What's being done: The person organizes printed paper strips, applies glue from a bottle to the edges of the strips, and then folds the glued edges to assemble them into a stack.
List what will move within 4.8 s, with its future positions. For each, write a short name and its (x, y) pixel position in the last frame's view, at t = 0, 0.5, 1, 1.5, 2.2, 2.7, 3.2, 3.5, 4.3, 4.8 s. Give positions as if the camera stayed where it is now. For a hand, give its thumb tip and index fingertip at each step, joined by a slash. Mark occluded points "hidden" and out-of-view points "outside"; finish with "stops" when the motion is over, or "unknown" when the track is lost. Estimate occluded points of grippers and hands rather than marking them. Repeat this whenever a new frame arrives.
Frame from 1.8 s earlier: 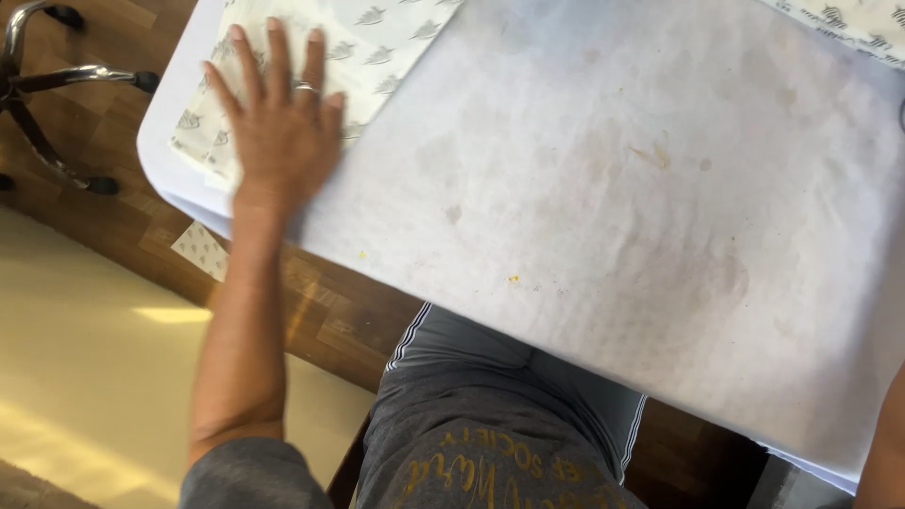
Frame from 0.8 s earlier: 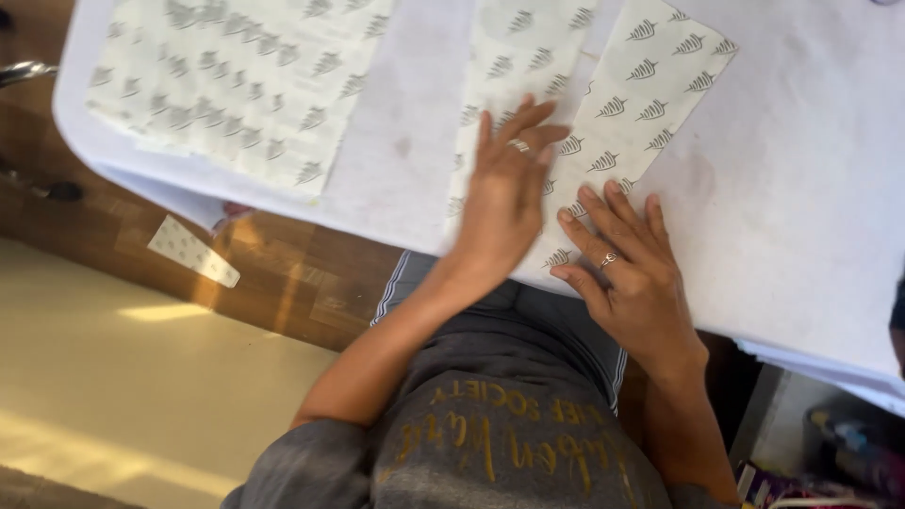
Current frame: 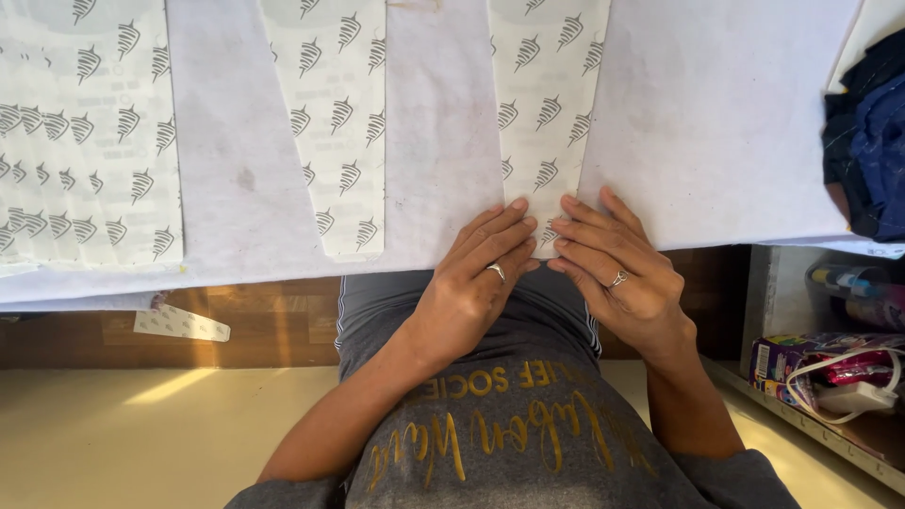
leaf-printed tapered paper strip: (547, 92) (545, 97) (559, 78) (697, 69) (695, 81) (695, 81) (751, 83) (762, 83) (739, 91) (739, 91)
leaf-printed tapered paper strip: (337, 96) (337, 96) (335, 74) (538, 82) (540, 94) (545, 95) (639, 74) (658, 71) (651, 88) (651, 88)
leaf-printed tapered paper strip: hidden hidden hidden hidden hidden hidden hidden hidden (344, 75) (520, 89)
left hand: (535, 260)/(537, 243) (519, 236)/(534, 239) (406, 223)/(421, 187) (579, 240)/(564, 180) (533, 244)/(533, 246) (521, 236)/(539, 214) (595, 219)/(631, 189) (625, 220)/(661, 189) (350, 174)/(345, 122) (453, 191)/(437, 142)
right hand: (548, 258)/(554, 246) (559, 234)/(566, 239) (554, 238)/(551, 216) (646, 233)/(647, 212) (554, 240)/(561, 241) (579, 230)/(577, 227) (703, 215)/(709, 198) (734, 214)/(734, 197) (620, 222)/(624, 207) (511, 264)/(522, 228)

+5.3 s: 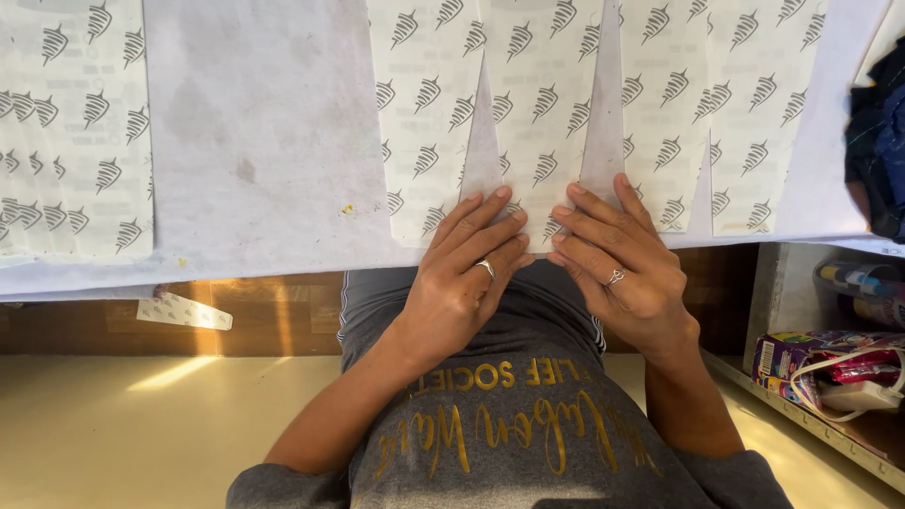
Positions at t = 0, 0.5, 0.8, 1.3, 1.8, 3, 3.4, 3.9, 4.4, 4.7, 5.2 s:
leaf-printed tapered paper strip: (542, 92) (543, 94) (542, 94) (546, 90) (593, 82) (583, 87) stops
leaf-printed tapered paper strip: (427, 88) (427, 88) (427, 88) (427, 88) (427, 88) (509, 96) (509, 98) (509, 100) (500, 103) (497, 82) (500, 85)
leaf-printed tapered paper strip: hidden hidden hidden hidden hidden hidden hidden hidden hidden (101, 105) (418, 85)
left hand: (530, 255)/(529, 242) (531, 249)/(526, 246) (532, 237)/(525, 241) (513, 231)/(545, 199) (550, 226)/(613, 193) (519, 257)/(519, 228) (506, 251)/(509, 238) (507, 230)/(504, 221) (412, 227)/(442, 201) (157, 238)/(155, 186) (440, 197)/(448, 144)
right hand: (549, 249)/(553, 242) (555, 245)/(556, 244) (557, 231)/(560, 240) (589, 228)/(580, 228) (663, 220)/(664, 200) (525, 252)/(529, 225) (524, 247)/(532, 240) (525, 225)/(534, 232) (531, 224)/(524, 228) (534, 227)/(523, 231) (543, 231)/(516, 228)

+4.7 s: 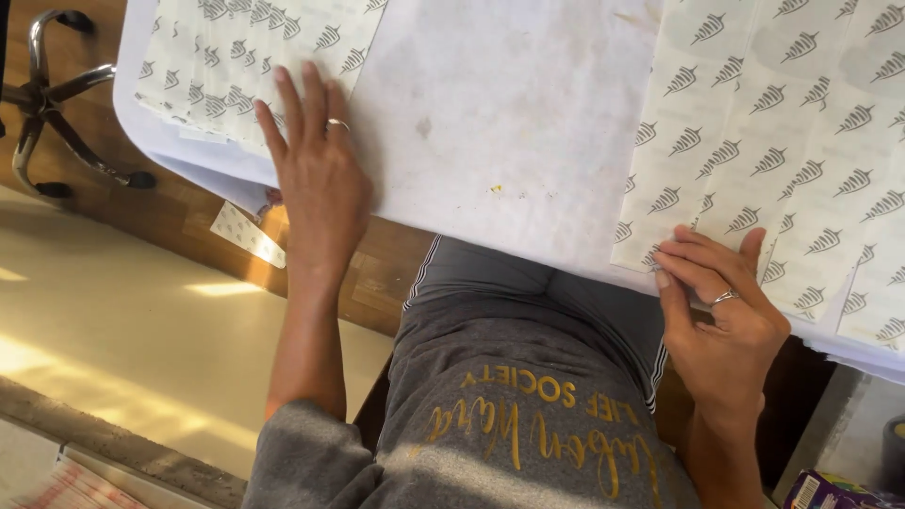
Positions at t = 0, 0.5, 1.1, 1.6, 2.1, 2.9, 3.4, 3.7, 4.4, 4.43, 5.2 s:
leaf-printed tapered paper strip: (332, 35) (597, 102) (601, 118) (599, 126) (600, 109) (607, 105) (605, 117) stops
leaf-printed tapered paper strip: hidden hidden hidden hidden hidden (533, 70) (538, 90) (536, 96) (531, 104) (531, 104) (540, 87)
left hand: (327, 158)/(343, 115) (581, 206)/(614, 160) (561, 261)/(570, 227) (565, 245)/(567, 239) (564, 240)/(560, 224) (517, 185)/(523, 137) (513, 208)/(506, 172) (482, 238)/(489, 202) (485, 223)/(486, 220) (485, 219)/(485, 220) (401, 139)/(326, 84)
right hand: (666, 261)/(659, 260) (673, 269)/(653, 255) (575, 260)/(584, 240) (586, 241)/(591, 252) (586, 244)/(586, 251) (595, 249)/(576, 237) (576, 239)/(555, 229) (492, 239)/(501, 216) (511, 222)/(513, 230) stops

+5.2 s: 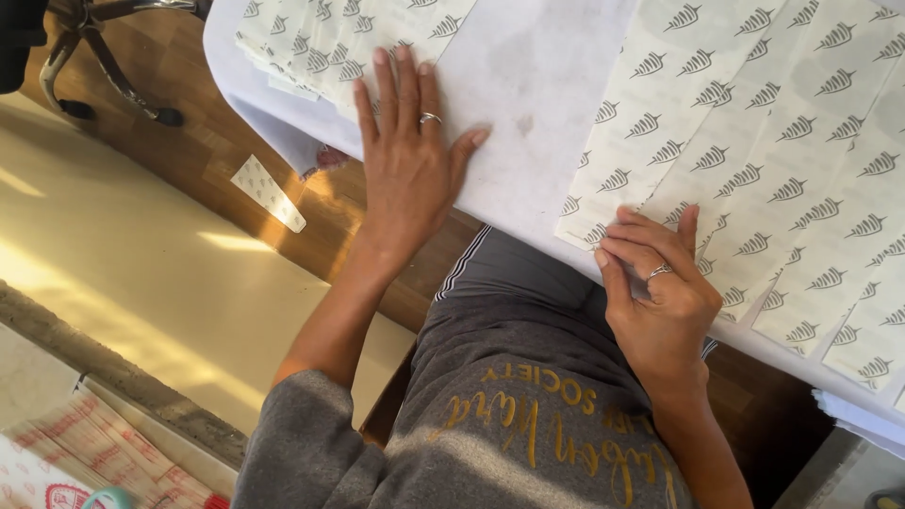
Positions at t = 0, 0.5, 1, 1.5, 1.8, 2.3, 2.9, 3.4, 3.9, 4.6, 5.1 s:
leaf-printed tapered paper strip: (653, 110) (662, 112) (623, 110) stops
leaf-printed tapered paper strip: (424, 28) (572, 80) (572, 90) (569, 98) (569, 100) (570, 90) stops
leaf-printed tapered paper strip: hidden hidden hidden hidden hidden (414, 23) (511, 60) (506, 65) (506, 69) (506, 65) (511, 54)
stack of leaf-printed paper strips: (322, 35) (322, 35) (322, 35) (322, 35) (322, 35) (322, 35) (322, 35) (322, 35) (322, 35) (322, 35) outside
left hand: (494, 135)/(436, 65) (586, 209)/(569, 153) (509, 228)/(528, 183) (505, 212)/(512, 203) (516, 200)/(514, 192) (469, 120)/(418, 62) (524, 200)/(506, 128) (450, 199)/(460, 165) (450, 175)/(450, 173) (416, 121)/(416, 115) (389, 30)/outside
right hand: (603, 244)/(602, 247) (606, 247)/(599, 242) (528, 231)/(537, 210) (522, 214)/(527, 219) (532, 208)/(532, 214) (537, 213)/(533, 217) (538, 214)/(530, 212) (451, 201)/(464, 178) (466, 182)/(469, 193) (478, 190)/(481, 198) (483, 189)/(482, 200)

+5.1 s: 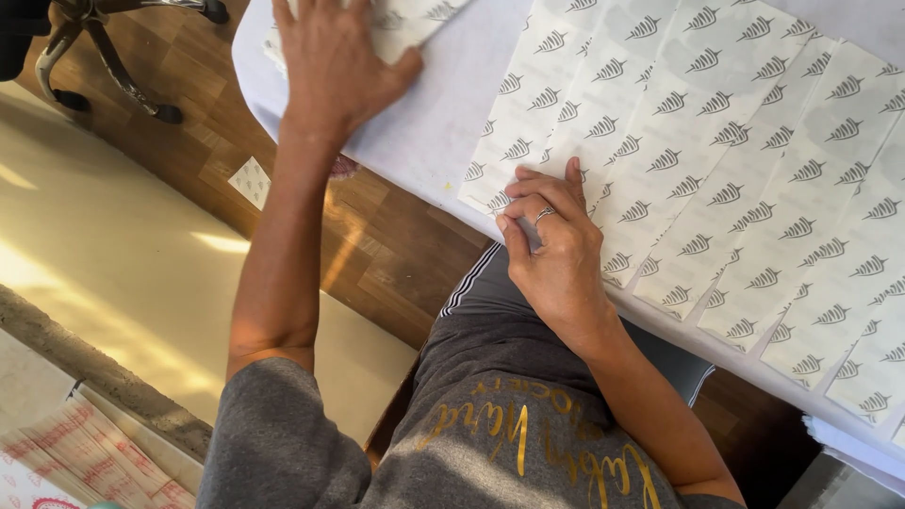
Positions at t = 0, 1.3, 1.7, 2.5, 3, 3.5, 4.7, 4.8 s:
leaf-printed tapered paper strip: (544, 82) (542, 95) (600, 120) stops
leaf-printed tapered paper strip: hidden (472, 64) (465, 65) (462, 71) (471, 63) (480, 57) (585, 201) (585, 201)
stack of leaf-printed paper strips: (371, 17) (301, 34) (301, 34) (301, 34) (301, 34) (301, 34) hidden hidden
left hand: (420, 49)/(370, 4) (459, 149)/(464, 115) (415, 181)/(419, 150) (427, 163)/(414, 148) (387, 143)/(411, 145) (349, 109)/(363, 110) (751, 238)/(767, 216) (854, 326)/(894, 309)
right hand: (508, 210)/(508, 221) (512, 210)/(489, 193) (424, 181)/(434, 168) (437, 174)/(442, 178) (439, 175)/(441, 175) (444, 178)/(440, 176) outside outside

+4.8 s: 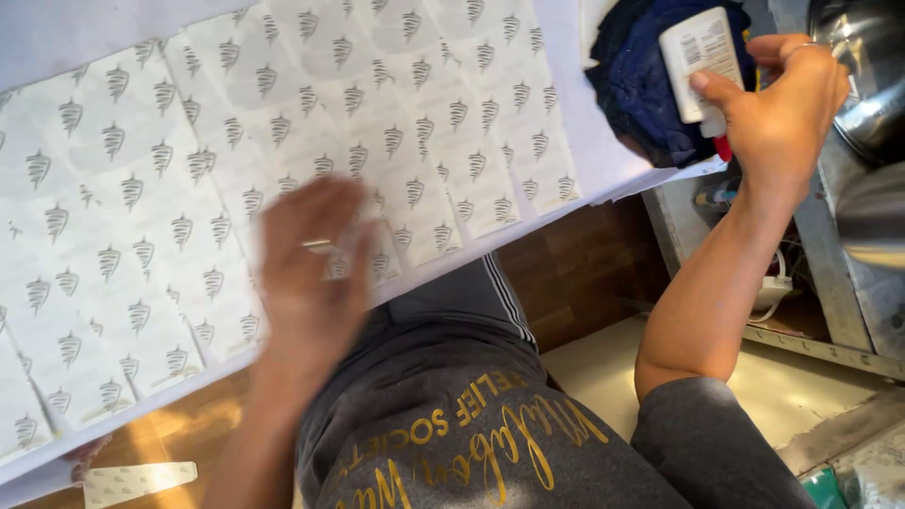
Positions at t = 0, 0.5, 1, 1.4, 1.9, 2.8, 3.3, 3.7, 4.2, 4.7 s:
white glue bottle with red tip: (703, 68) (773, 109) (658, 175) (664, 169) (699, 171) (629, 177) (691, 164) (592, 184) (594, 184) (554, 199)
left hand: (367, 225)/(358, 198) (530, 189)/(547, 172) (542, 219)/(550, 147) (538, 222)/(551, 148) (548, 199)/(549, 144) (510, 193)/(545, 140) (485, 193)/(500, 147) (478, 246)/(482, 168) (481, 236)/(472, 166) (446, 235)/(470, 167)
right hand: (695, 76)/(748, 48) (748, 119)/(799, 102) (633, 196)/(694, 164) (637, 188)/(701, 166) (677, 188)/(740, 178) (618, 191)/(672, 169) (683, 175)/(717, 146) (575, 205)/(627, 177) (578, 206)/(630, 178) (540, 220)/(587, 189)

